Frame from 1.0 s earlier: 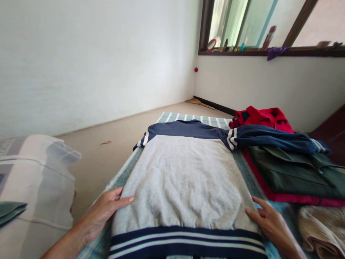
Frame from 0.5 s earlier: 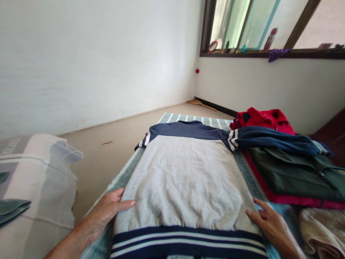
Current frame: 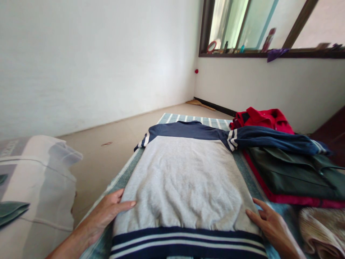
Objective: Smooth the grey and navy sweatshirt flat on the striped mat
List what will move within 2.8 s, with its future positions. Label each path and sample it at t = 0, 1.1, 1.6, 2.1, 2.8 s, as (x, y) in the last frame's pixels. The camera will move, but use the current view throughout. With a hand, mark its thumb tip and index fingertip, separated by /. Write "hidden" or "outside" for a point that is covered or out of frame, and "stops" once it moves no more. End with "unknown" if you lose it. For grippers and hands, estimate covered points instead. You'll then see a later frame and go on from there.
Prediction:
left hand: (138, 200)/(139, 194) (138, 206)/(139, 196) (137, 206)/(137, 204) (137, 212)/(136, 210) (136, 220)/(140, 208)

